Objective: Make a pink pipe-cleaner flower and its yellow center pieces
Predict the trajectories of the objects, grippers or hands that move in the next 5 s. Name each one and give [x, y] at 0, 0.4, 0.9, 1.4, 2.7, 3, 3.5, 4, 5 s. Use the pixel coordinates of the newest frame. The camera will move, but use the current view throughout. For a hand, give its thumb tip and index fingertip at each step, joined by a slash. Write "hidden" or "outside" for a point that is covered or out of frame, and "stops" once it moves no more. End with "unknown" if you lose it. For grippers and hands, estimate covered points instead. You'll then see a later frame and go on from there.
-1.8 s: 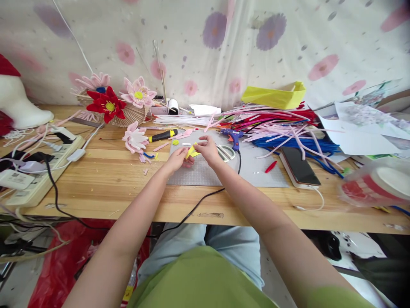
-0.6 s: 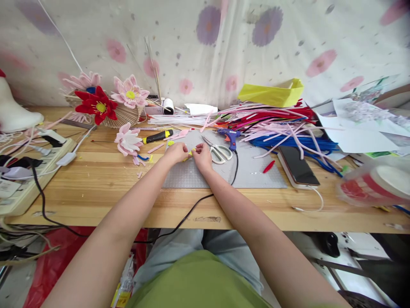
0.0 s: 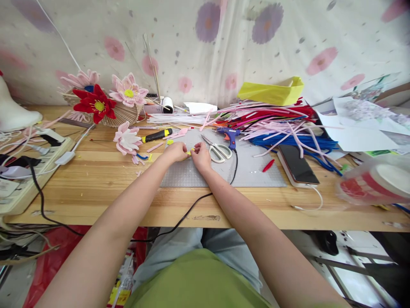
yellow paper strip: [190, 152] [189, 153] [191, 154] [184, 156] [186, 158] stops
left hand: [188, 156]/[186, 153] [187, 157]/[185, 155] [186, 156]/[186, 154] [187, 159]/[187, 152] [183, 162]/[183, 152] [183, 160]/[183, 156] [178, 153]/[178, 152] [189, 157]/[189, 151] [186, 155]/[186, 149]
right hand: [193, 151]/[194, 147] [192, 152]/[194, 147] [192, 157]/[187, 152] [192, 156]/[190, 156] [192, 160]/[192, 156] [193, 159]/[192, 158] stops

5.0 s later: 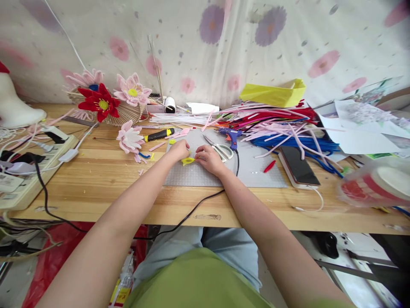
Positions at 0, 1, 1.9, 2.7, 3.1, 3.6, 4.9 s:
yellow paper strip: [188, 160] [191, 159] [193, 158] [190, 158] [190, 158] [175, 146] [166, 150]
white-handled scissors: [219, 149] [219, 149] [219, 149] [219, 149] [219, 149] [215, 149] [186, 154]
left hand: [188, 155]/[188, 149] [192, 161]/[193, 154] [190, 160]/[191, 157] [191, 159]/[191, 157] [191, 160]/[191, 159] [176, 148]/[174, 148] [166, 149]/[165, 149]
right hand: [196, 159]/[194, 160] [198, 158]/[196, 159] [198, 159]/[196, 157] [197, 156]/[194, 157] [197, 156]/[195, 156] [217, 154]/[222, 149] [179, 157]/[190, 161]

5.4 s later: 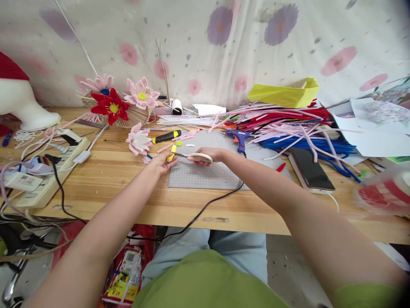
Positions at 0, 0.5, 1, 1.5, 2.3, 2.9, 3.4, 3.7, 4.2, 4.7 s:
white-handled scissors: [193, 157] [195, 162] [214, 147] [216, 148] [220, 149] stops
blue hot glue gun: [239, 138] [239, 138] [239, 138] [239, 138] [240, 137] [261, 126] [249, 118] [243, 127] [252, 137] [247, 137]
left hand: [173, 154]/[172, 150] [169, 156]/[167, 154] [178, 150]/[178, 151] [178, 153]/[177, 150] [175, 149]/[175, 151] [175, 149]/[175, 153] [176, 150]/[176, 152] [176, 150]/[176, 153] [195, 157]/[196, 154] [224, 165]/[227, 157]
right hand: [186, 160]/[197, 164] [189, 166]/[199, 169] [219, 153]/[221, 148] [222, 150]/[219, 147] [238, 146]/[244, 145] [250, 141]/[250, 140] [249, 129]/[248, 125] [246, 141]/[245, 139] [247, 147]/[250, 145] [247, 148]/[249, 149]

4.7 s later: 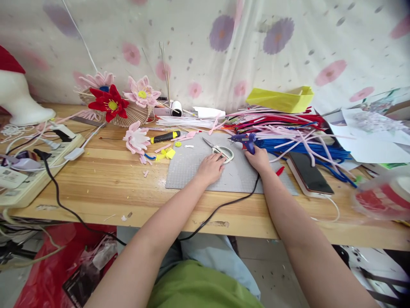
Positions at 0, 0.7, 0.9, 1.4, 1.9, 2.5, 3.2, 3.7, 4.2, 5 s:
white-handled scissors: [219, 151] [212, 155] [212, 155] [146, 111] [101, 158] [116, 154] stops
left hand: [223, 167]/[226, 159] [222, 168]/[218, 167] [218, 167]/[214, 166] [142, 142]/[145, 144] [75, 165]/[80, 167] [99, 161]/[99, 159] [187, 155]/[189, 147] [190, 150]/[191, 142] [186, 152]/[192, 139] [195, 157]/[194, 155]
right hand: [245, 152]/[247, 153] [243, 153]/[248, 149] [244, 156]/[248, 149] [250, 160]/[259, 158] [219, 163]/[224, 165] [194, 145]/[194, 147] [195, 144]/[195, 146] [195, 144]/[196, 146] [198, 147]/[201, 150] [196, 151]/[197, 153]

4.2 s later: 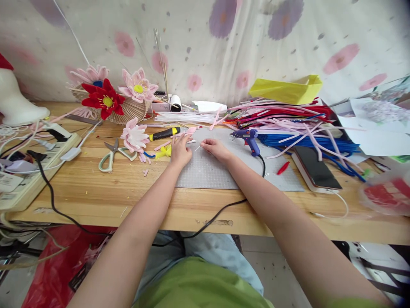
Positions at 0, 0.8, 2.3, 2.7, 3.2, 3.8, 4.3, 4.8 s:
blue hot glue gun: [249, 138] [249, 138] [221, 140] [212, 147] [212, 147] [212, 147] [212, 147] [232, 137]
thin white stick: [197, 148] [195, 151] [187, 150] stops
left hand: [187, 148]/[193, 134] [196, 153]/[195, 151] [188, 152]/[187, 154] [188, 152]/[188, 154] [188, 153]/[188, 154] [188, 153]/[188, 154] [189, 153]/[189, 154] [188, 149]/[188, 150]
right hand: [199, 143]/[202, 147] [197, 147]/[199, 149] [218, 149]/[220, 149] [208, 154]/[210, 154] [208, 155]/[209, 154] [208, 155]/[210, 154] [208, 155]/[210, 154] [226, 142]/[231, 144]

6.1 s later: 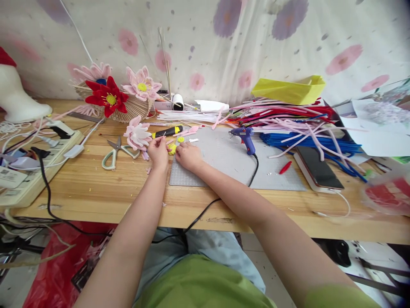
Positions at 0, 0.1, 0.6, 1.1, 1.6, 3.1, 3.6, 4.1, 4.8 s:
thin white stick: [164, 135] [164, 135] [178, 139] [193, 147] [197, 150] hidden hidden hidden hidden
small yellow paper piece: hidden [177, 151] [194, 144] [199, 145] [200, 150] [199, 150] [198, 152] stops
left hand: [165, 137]/[165, 138] [165, 137]/[165, 138] [181, 140]/[179, 141] [193, 148]/[194, 147] [200, 151]/[198, 151] [196, 154]/[198, 153] [194, 154]/[197, 151] [199, 156]/[198, 150] [197, 156]/[190, 140]
right hand: [176, 153]/[177, 153] [178, 152]/[177, 154] [196, 148]/[197, 148] [202, 149]/[203, 149] [199, 152]/[203, 148] [199, 154]/[202, 148] [195, 156]/[200, 150] [197, 154]/[202, 149] [200, 154]/[201, 149]

